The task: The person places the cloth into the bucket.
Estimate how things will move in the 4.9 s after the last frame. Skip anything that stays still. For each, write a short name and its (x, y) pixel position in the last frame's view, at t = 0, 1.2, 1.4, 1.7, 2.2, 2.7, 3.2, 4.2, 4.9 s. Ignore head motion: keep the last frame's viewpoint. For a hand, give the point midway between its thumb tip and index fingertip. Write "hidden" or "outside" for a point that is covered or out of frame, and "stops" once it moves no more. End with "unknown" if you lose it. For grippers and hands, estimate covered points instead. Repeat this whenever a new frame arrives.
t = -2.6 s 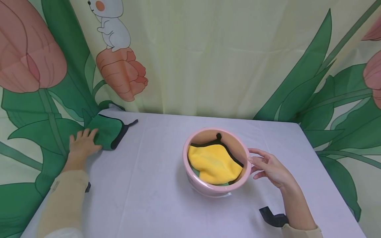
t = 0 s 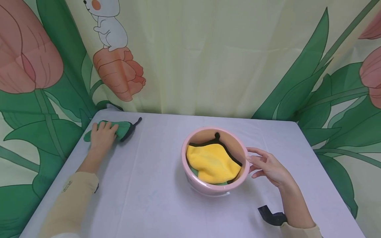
green cloth with black trim: (111, 131) (157, 117) (166, 117) (181, 121) (200, 135) (210, 146) (219, 152) (217, 156) (218, 156)
left hand: (117, 131) (159, 112) (166, 112) (181, 116) (199, 131) (212, 150) (220, 164) (221, 170) (219, 172)

